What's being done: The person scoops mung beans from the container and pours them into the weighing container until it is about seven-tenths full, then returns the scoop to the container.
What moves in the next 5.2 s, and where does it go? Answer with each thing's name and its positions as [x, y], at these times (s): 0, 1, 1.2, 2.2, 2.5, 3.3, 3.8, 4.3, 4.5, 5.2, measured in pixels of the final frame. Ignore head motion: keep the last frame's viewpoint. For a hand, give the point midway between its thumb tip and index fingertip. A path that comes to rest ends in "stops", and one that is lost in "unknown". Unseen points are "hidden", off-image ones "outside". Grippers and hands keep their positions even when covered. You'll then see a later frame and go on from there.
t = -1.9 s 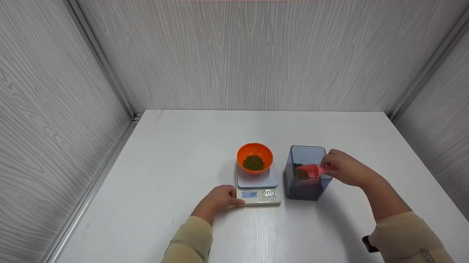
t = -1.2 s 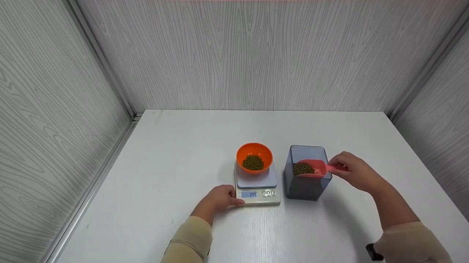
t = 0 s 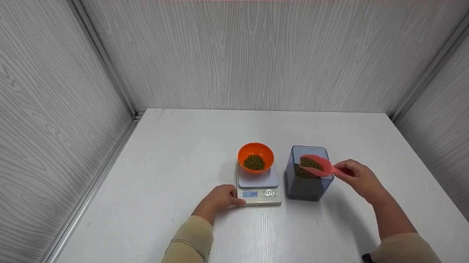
red plastic scoop: [318, 166] [291, 149] [287, 149] [287, 150] [285, 150] [280, 150] [274, 151] stops
right hand: [330, 167] [302, 149] [298, 149] [295, 148] [294, 148] [288, 147] [281, 147] [279, 148] [281, 148] [284, 148]

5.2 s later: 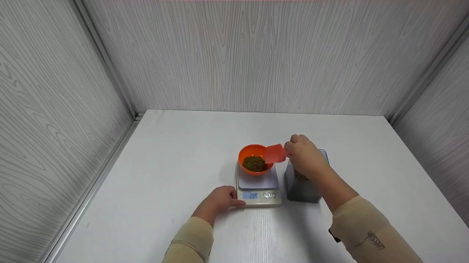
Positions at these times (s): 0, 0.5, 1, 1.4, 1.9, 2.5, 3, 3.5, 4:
red plastic scoop: [276, 153] [279, 152] [303, 147] [320, 154] [312, 163] [305, 169] [307, 176] stops
right hand: [284, 149] [288, 148] [315, 145] [332, 149] [322, 155] [311, 163] [312, 170] [307, 173] [308, 172]

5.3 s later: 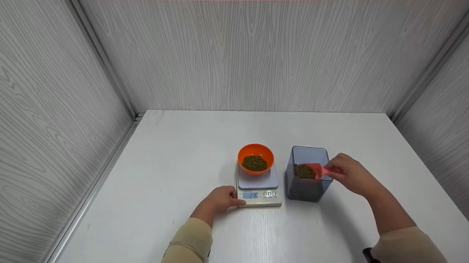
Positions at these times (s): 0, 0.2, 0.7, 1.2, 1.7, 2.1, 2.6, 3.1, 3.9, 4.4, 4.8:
red plastic scoop: [314, 171] [315, 171] [317, 171] [319, 170] [319, 169] [316, 160] [295, 152] [286, 154] stops
right hand: [322, 170] [323, 169] [328, 169] [330, 170] [330, 170] [327, 162] [305, 153] [296, 153] stops

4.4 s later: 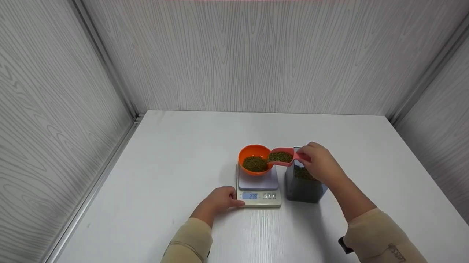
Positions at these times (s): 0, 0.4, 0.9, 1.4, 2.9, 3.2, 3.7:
red plastic scoop: [284, 156] [285, 156] [284, 156] [282, 155] [275, 154] stops
right hand: [294, 155] [293, 154] [293, 154] [290, 153] [283, 151] stops

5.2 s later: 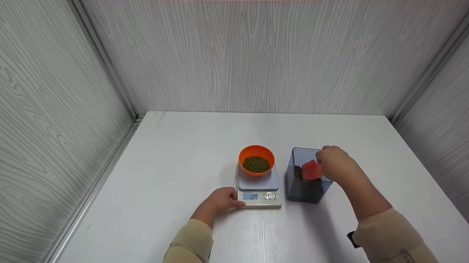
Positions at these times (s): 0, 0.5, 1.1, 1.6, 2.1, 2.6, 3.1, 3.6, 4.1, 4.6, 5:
red plastic scoop: [312, 169] [308, 175] [305, 175] [303, 174] [306, 173] [311, 172] [314, 173] [315, 171] [318, 171] [319, 170] [319, 165]
right hand: [321, 162] [314, 168] [310, 171] [305, 172] [311, 168] [320, 169] [323, 169] [325, 168] [332, 170] [331, 171] [331, 166]

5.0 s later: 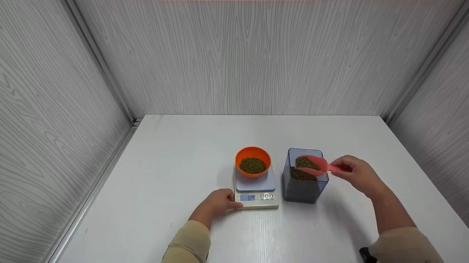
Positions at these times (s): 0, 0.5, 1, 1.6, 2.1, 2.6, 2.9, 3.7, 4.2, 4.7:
red plastic scoop: [314, 165] [295, 157] [286, 155] [283, 154] [281, 154] [278, 154] [276, 153] [269, 152] [266, 154] [267, 156]
right hand: [326, 165] [308, 158] [296, 154] [293, 153] [290, 153] [285, 152] [283, 151] [276, 150] stops

